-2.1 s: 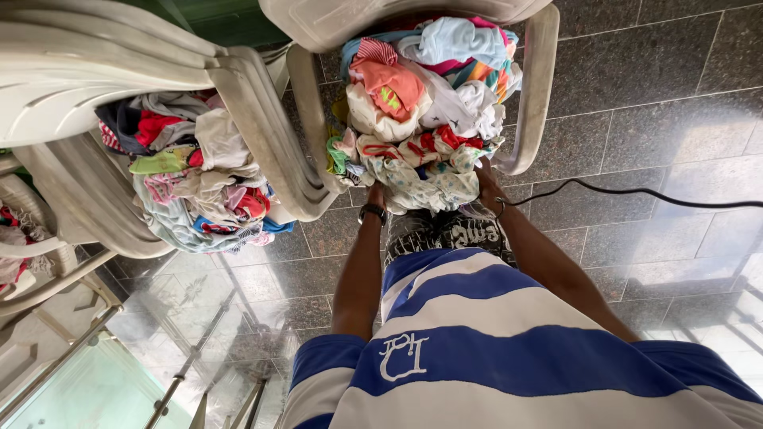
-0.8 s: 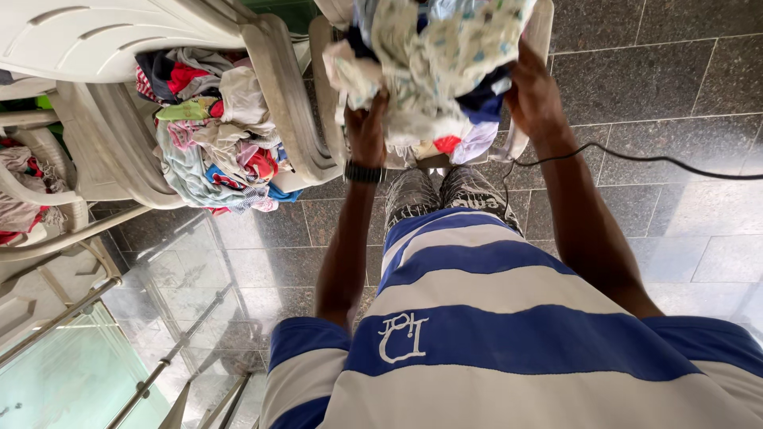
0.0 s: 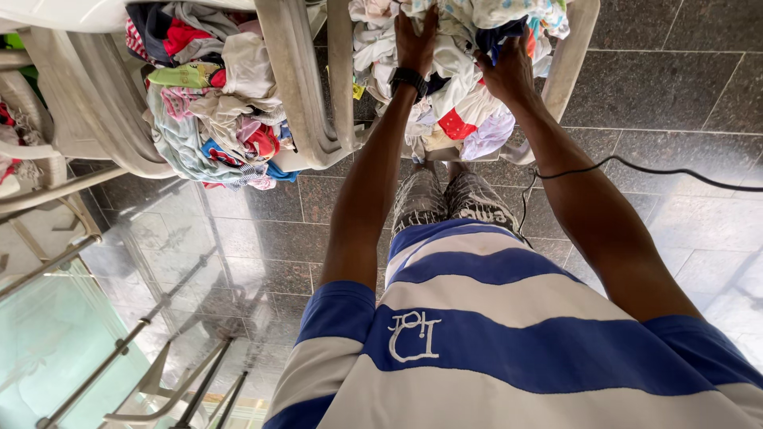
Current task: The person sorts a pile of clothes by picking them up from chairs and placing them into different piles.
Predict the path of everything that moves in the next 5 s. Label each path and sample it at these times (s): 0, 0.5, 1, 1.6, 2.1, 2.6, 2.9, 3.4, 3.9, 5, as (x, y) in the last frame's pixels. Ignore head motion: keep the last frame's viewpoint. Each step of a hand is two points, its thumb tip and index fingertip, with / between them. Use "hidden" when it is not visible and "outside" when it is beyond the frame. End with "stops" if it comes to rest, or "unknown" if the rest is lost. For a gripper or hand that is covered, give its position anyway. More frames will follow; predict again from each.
bundle of white patterned and navy clothes: (483, 18) (470, 39) (408, 139) stops
left hand: (438, 7)/outside (434, 24)/(394, 6) (375, 213)/(377, 208) (325, 191)/(326, 184) (266, 255)/(263, 252) (327, 213)/(326, 202) (270, 302)/(280, 284) outside (319, 188)/(323, 186) (401, 149)/(390, 156)
right hand: (476, 58)/(505, 41) (478, 66)/(503, 42) (492, 208)/(505, 198) (419, 166)/(421, 159) (328, 232)/(331, 230) (394, 215)/(394, 206) (409, 229)/(410, 222) (386, 219)/(389, 215) (362, 177)/(367, 173) (364, 79)/(370, 73)

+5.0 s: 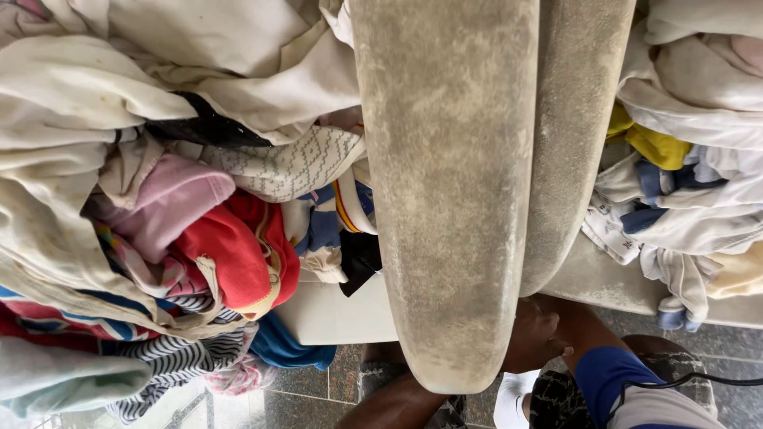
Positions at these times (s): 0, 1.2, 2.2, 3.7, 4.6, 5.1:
left hand: (570, 357)/(527, 349) outside unknown
right hand: (482, 171)/(492, 165) outside unknown

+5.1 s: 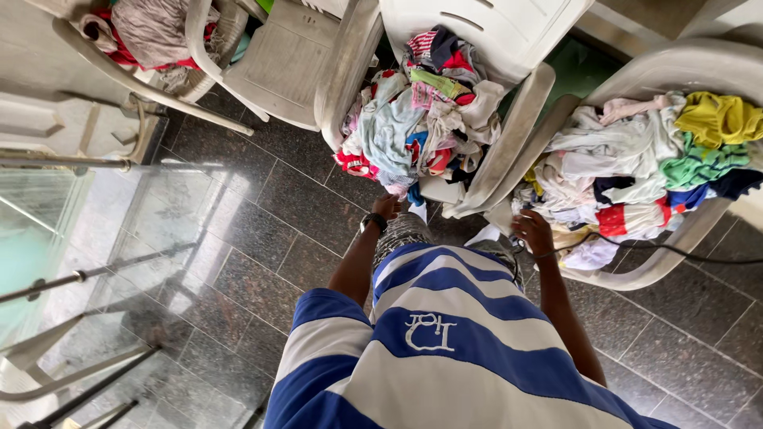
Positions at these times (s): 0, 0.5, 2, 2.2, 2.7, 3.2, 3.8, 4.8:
bundle of pale blue, striped and red clothes: (389, 141) (389, 141) (389, 141) (381, 141) (383, 144) (390, 144) (411, 126) (432, 125)
left hand: (405, 187)/(407, 192) (378, 202)/(376, 204) (366, 134)/(347, 136) (363, 139)/(351, 139) (365, 140)/(360, 142) (364, 132)/(347, 118) (401, 138)/(396, 128) (397, 135)/(405, 130)
right hand: (517, 211)/(516, 203) (519, 209)/(515, 204) (386, 179)/(426, 180) (382, 171)/(419, 182) (374, 186)/(380, 178) (401, 189)/(411, 188) (429, 158)/(441, 156) (445, 157)/(466, 144)

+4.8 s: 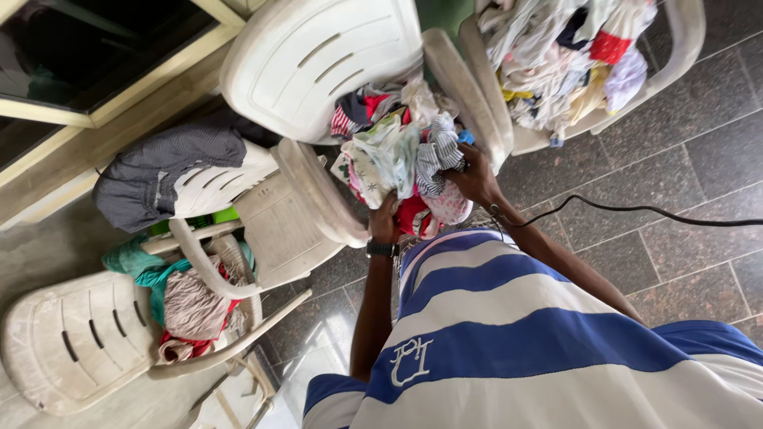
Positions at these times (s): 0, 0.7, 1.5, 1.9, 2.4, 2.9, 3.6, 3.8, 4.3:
bundle of pale blue, striped and red clothes: (405, 167) (509, 127) outside outside outside outside outside stops
left hand: (392, 198)/(392, 186) (470, 167)/(472, 151) outside outside outside (572, 35)/(542, 11) (430, 190)/(420, 187) (426, 196)/(416, 194) (428, 235)/(420, 234)
right hand: (441, 175)/(441, 149) (567, 141)/(567, 115) outside outside outside outside (562, 31)/outside (523, 100)/(530, 59) (546, 157)/(545, 152)

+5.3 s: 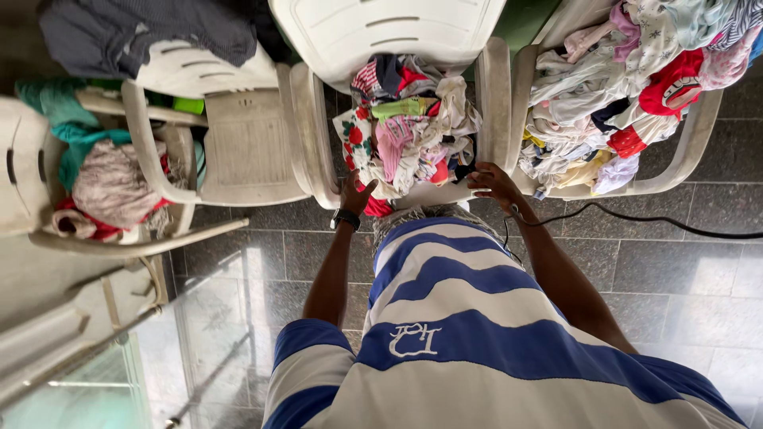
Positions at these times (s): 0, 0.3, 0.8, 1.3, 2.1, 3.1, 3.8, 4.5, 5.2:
bundle of grey, red, navy and lime clothes: (401, 86) (401, 86) (410, 96) (414, 126) (424, 130) (430, 186) (471, 239) (532, 227) (632, 180)
left hand: (379, 179)/(358, 165) (386, 131)/(354, 104) (412, 124)/(393, 85) (432, 164)/(424, 143) (372, 137)/(371, 131) (432, 174)/(441, 172) (467, 224)/(475, 221) (490, 218)/(499, 219) (529, 171)/(538, 173)
right hand: (475, 172)/(476, 163) (448, 158)/(464, 148) (420, 152)/(445, 132) (444, 136)/(434, 140) (442, 153)/(447, 142) (474, 220)/(484, 184) (533, 283)/(544, 240) (589, 270)/(607, 246) (736, 215)/outside

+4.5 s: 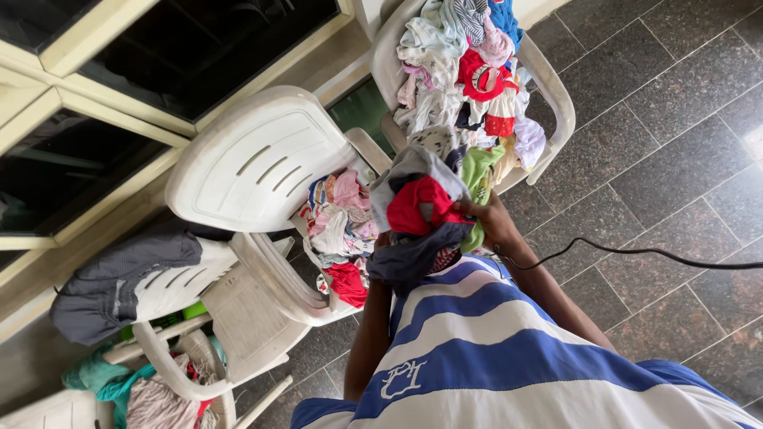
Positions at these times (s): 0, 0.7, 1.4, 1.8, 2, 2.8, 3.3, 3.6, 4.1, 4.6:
bundle of grey, red, navy and lime clothes: (427, 209) (451, 131) outside (432, 7) (432, 11) (419, 31) (422, 36) (415, 35) (408, 56) (408, 56)
left hand: (398, 224)/(411, 220) (397, 176)/(411, 172) (410, 80)/(383, 85) (455, 49)/(406, 26) (465, 47)/(423, 10) (450, 56)/(416, 24) (455, 82)/(421, 58) (449, 145)/(430, 141) (398, 231)/(389, 235) (384, 257)/(377, 257)
right hand: (457, 207)/(462, 183) (482, 112)/(491, 84) (469, 3)/outside (474, 12)/outside (449, 31)/outside (436, 45)/(437, 3) (436, 43)/(438, 0) (441, 37)/outside (453, 117)/(462, 89) (443, 201)/(442, 194)

